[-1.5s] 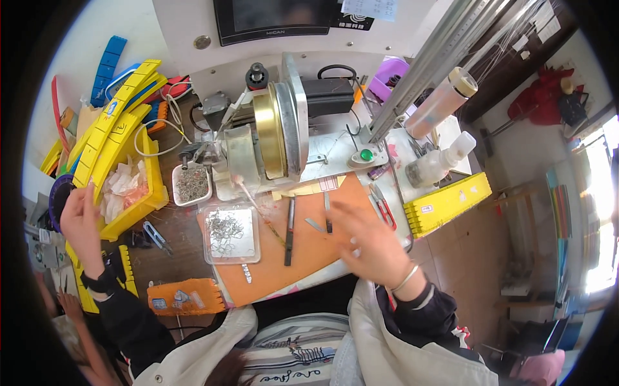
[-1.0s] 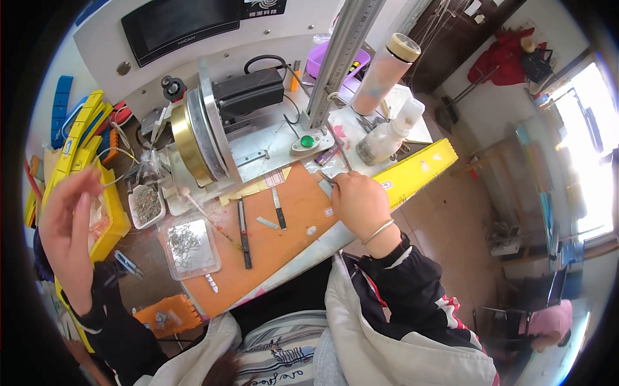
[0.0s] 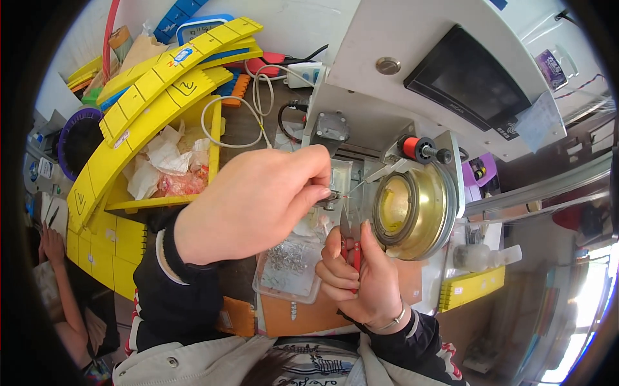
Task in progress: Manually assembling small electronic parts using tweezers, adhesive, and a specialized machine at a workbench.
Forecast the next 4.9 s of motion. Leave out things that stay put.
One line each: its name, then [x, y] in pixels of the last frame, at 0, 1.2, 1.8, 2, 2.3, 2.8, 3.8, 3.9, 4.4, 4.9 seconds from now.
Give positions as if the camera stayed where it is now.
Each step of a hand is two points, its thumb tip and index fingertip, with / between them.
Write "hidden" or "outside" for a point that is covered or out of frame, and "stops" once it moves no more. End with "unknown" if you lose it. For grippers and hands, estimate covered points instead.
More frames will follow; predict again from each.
red thread snips: [351, 246] [360, 304] [429, 286] stops
left hand: [315, 196]/[312, 187] [270, 145]/[271, 148] [148, 165]/[155, 149] [152, 176]/[162, 159] [268, 238]/[274, 243] [292, 186]/[308, 199] [344, 261]/[353, 260] [349, 264]/[359, 262] [362, 257]/[367, 249] [374, 264]/[372, 254]
right hand: [366, 220]/[332, 251] [384, 287]/[343, 313] [433, 292]/[442, 273] [382, 316]/[381, 297] [316, 271]/[300, 243] [340, 186]/[334, 189] [360, 248]/[355, 254] [362, 249]/[355, 254] [374, 241]/[367, 245] [409, 302]/[397, 285]

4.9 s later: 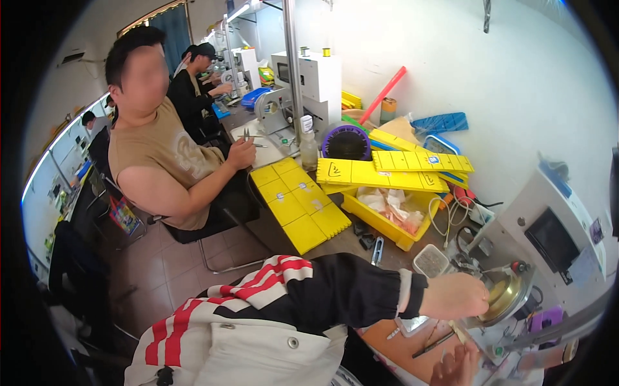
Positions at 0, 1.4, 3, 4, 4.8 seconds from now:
left hand: [469, 313]/[471, 307] [449, 300]/[454, 300] [445, 316]/[460, 310] stops

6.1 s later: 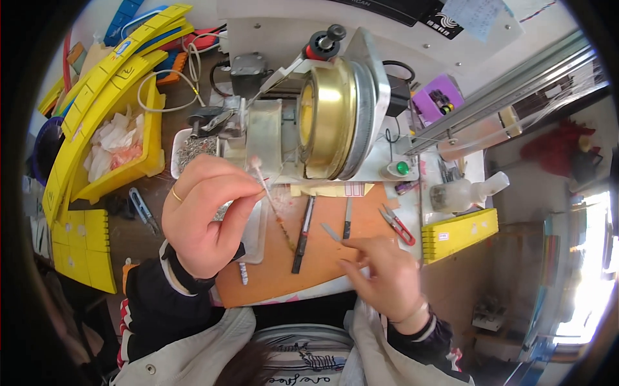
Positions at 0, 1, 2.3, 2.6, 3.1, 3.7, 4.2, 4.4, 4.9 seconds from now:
long black tweezers: [303, 234] [359, 239] [310, 219] [315, 218] [350, 250] [367, 301] stops
left hand: [252, 190]/[252, 187] [255, 197]/[255, 193] [261, 209]/[262, 201] [263, 209]/[264, 202] [267, 211]/[274, 202] [248, 89]/[240, 84] [297, 120]/[297, 109] [294, 121]/[295, 107] [401, 280]/[427, 268]
right hand: [348, 261]/[352, 242] [390, 258]/[371, 256] [359, 248]/[352, 232] [359, 243]/[348, 231] [352, 268]/[346, 243] [416, 200]/[427, 166] [337, 133]/[334, 117] [353, 136]/[354, 125] [413, 274]/[418, 262]

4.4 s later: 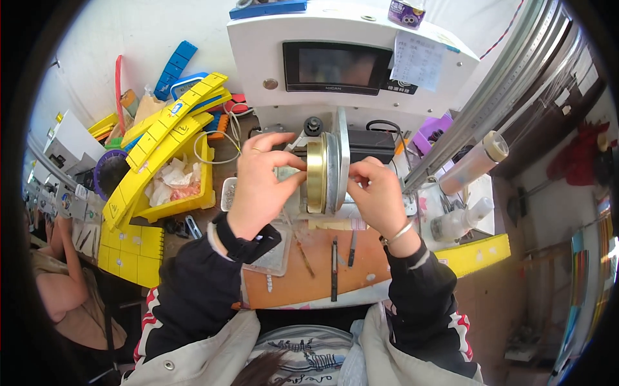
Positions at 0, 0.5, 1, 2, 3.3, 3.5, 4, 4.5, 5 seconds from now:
tiny green wire piece: hidden hidden hidden hidden hidden hidden [389, 282] [395, 297] [363, 284]
left hand: [299, 175]/[299, 166] [353, 272]/[361, 260] [367, 288]/[368, 281] [271, 220]/[265, 221] [304, 244]/[302, 242] [314, 246]/[312, 238] [364, 286]/[366, 282] [381, 295]/[384, 289] [352, 282]/[349, 278]
right hand: [344, 182]/[346, 174] [372, 274]/[374, 265] [377, 295]/[383, 283] [439, 194]/[446, 166] unknown

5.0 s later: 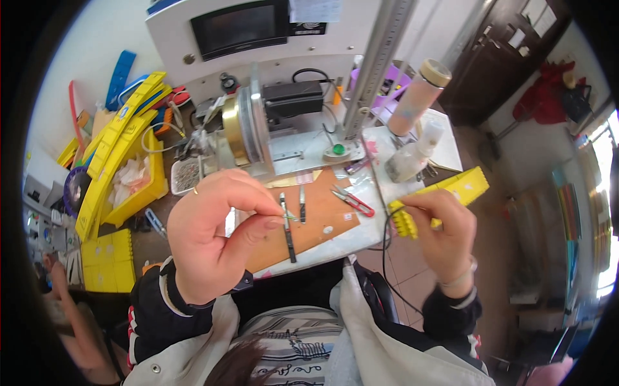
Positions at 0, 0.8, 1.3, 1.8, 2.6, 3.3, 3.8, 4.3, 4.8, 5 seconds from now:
yellow notched foam board with stickers: [447, 193] [447, 193] [447, 193] [447, 193] [447, 193] [447, 193] [447, 193] [361, 246] stops
tiny green wire piece: [290, 217] [290, 208] [336, 249] [417, 293] [444, 309] hidden hidden hidden hidden hidden
left hand: [278, 217]/[270, 211] [276, 213]/[273, 208] [331, 241]/[321, 231] [410, 291]/[402, 281] [440, 311]/[445, 304] [423, 243]/[426, 241] [392, 246]/[398, 244] [383, 215]/[390, 216] [380, 222]/[387, 223] [375, 224]/[383, 224]
right hand: [412, 211]/[409, 202] [501, 188]/[500, 187] [588, 235]/[587, 217] unknown

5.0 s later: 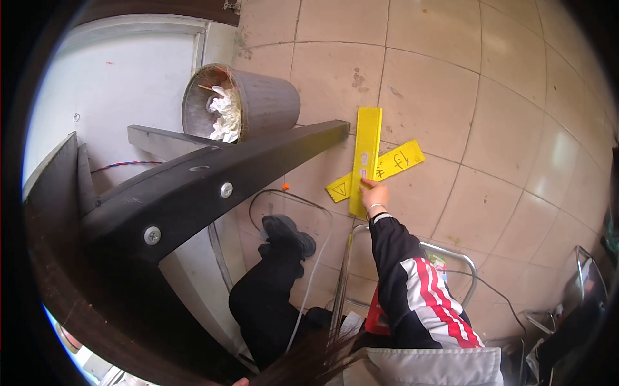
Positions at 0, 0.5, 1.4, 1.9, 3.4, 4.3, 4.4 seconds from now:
yellow notched foam board with stickers: [365, 162] [371, 167] [368, 159] [385, 163] [192, 327] [211, 314] [212, 314]
yellow notched foam board with black markings: [385, 167] [385, 167] [385, 168] [403, 178] [164, 338] [177, 325] [179, 325]
left hand: [245, 339]/[246, 338] [254, 344]/[252, 342] [247, 343]/[239, 340] [227, 292]/[227, 286] [206, 330]/[204, 328] [206, 319]/[204, 315] [207, 319]/[205, 315]
right hand: [358, 186]/[361, 180] [356, 187]/[357, 184] [385, 159]/[398, 166] [418, 164]/[425, 161] [181, 303]/[183, 246] [236, 270]/[245, 265] [241, 268]/[249, 264]

